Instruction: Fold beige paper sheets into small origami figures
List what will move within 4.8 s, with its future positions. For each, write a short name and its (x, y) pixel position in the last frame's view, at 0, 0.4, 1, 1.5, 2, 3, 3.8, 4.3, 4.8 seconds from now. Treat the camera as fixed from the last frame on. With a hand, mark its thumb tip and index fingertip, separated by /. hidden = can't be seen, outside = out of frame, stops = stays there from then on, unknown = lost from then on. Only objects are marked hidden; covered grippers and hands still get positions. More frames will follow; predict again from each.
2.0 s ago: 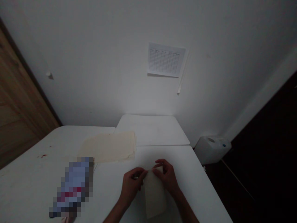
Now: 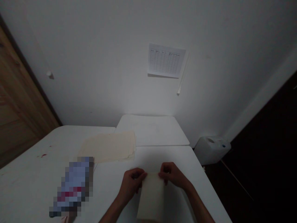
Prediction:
folded beige paper sheet: (151, 198) (153, 196) (152, 195) (152, 195) (150, 195) (151, 195) (144, 199) (145, 199) (148, 197)
left hand: (147, 172)/(145, 178) (147, 171)/(146, 176) (146, 172)/(145, 175) (145, 173)/(145, 175) (145, 172)/(144, 174) (145, 174)/(145, 169) (147, 175)/(146, 177) (147, 175)/(146, 177) (147, 172)/(145, 180)
right hand: (158, 175)/(162, 176) (160, 171)/(161, 165) (160, 170)/(161, 170) (160, 171)/(162, 174) (160, 172)/(161, 174) (160, 172)/(162, 173) (159, 183)/(161, 183) (158, 183)/(161, 182) (158, 176)/(161, 170)

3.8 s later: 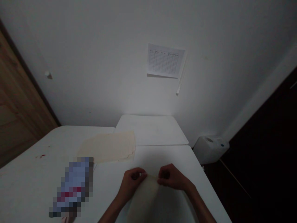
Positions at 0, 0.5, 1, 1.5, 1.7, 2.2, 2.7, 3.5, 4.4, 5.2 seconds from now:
folded beige paper sheet: (144, 198) (145, 199) (147, 196) (149, 195) stops
right hand: (159, 183)/(160, 182) (158, 182)/(161, 182) (158, 176)/(160, 170) (157, 171)/(157, 173) (157, 171)/(157, 173) (157, 170)/(157, 173) (158, 170)/(157, 172) (158, 171)/(159, 174) (159, 172)/(159, 175) (159, 168)/(158, 172)

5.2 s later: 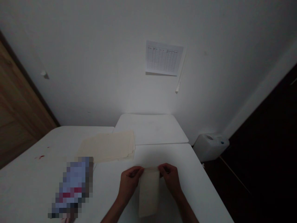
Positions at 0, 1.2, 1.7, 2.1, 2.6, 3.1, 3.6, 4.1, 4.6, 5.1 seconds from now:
folded beige paper sheet: (149, 192) (151, 191) (151, 192) (151, 187) stops
right hand: (159, 166)/(158, 171) (158, 168)/(157, 171) (158, 167)/(156, 172) (158, 166)/(157, 170) (159, 167)/(159, 167) (160, 168)/(155, 168) (160, 170)/(157, 169) (161, 181)/(158, 168) (160, 192)/(158, 168) (163, 202)/(159, 168)

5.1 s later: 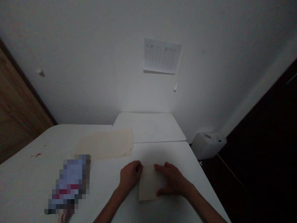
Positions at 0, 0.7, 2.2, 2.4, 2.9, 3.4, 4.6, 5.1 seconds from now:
folded beige paper sheet: (148, 183) (151, 184) (149, 182) (149, 182) (154, 183) (151, 182) (148, 183) (149, 178)
left hand: (141, 166)/(139, 170) (148, 189)/(153, 173) unknown
right hand: (160, 198)/(156, 166) (159, 200)/(155, 167) (158, 197)/(155, 169) (158, 202)/(155, 169) (159, 198)/(155, 166) (159, 203)/(156, 165) (158, 196)/(153, 164) (155, 163)/(155, 161)

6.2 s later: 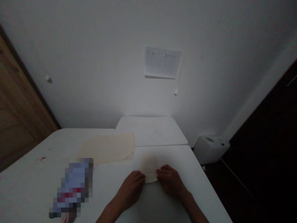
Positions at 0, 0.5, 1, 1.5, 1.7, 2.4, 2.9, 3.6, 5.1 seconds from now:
folded beige paper sheet: (149, 170) (150, 169) (150, 169) (150, 170) (150, 169) (148, 169) (146, 169) (156, 167) (151, 176)
left hand: (142, 183)/(148, 183) (148, 179)/(150, 183) (148, 181)/(151, 185) (148, 180)/(151, 186) (147, 186)/(150, 183) (146, 180)/(149, 182) (145, 178)/(147, 178) (149, 179)/(153, 169) (142, 194)/(146, 177)
right hand: (160, 180)/(155, 181) (156, 181)/(157, 181) (156, 171)/(158, 170) (156, 157)/(158, 158) (158, 153)/(159, 155) (158, 181)/(155, 177) (155, 178)/(153, 180) (162, 172)/(163, 177) (156, 183)/(154, 177)

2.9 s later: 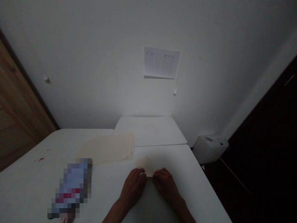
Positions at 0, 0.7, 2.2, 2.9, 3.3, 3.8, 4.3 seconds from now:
folded beige paper sheet: (146, 169) (156, 167) (150, 176) stops
left hand: (144, 178)/(146, 178) (149, 178)/(152, 169) (142, 194)/(146, 177) (134, 190)/(145, 183) (134, 191)/(143, 188) (135, 186)/(144, 185) (139, 177)/(144, 178)
right hand: (155, 178)/(152, 180) (162, 171)/(163, 176) (156, 183)/(153, 177) (156, 184)/(153, 174) (156, 186)/(154, 175) (156, 189)/(153, 176) (156, 188)/(153, 176)

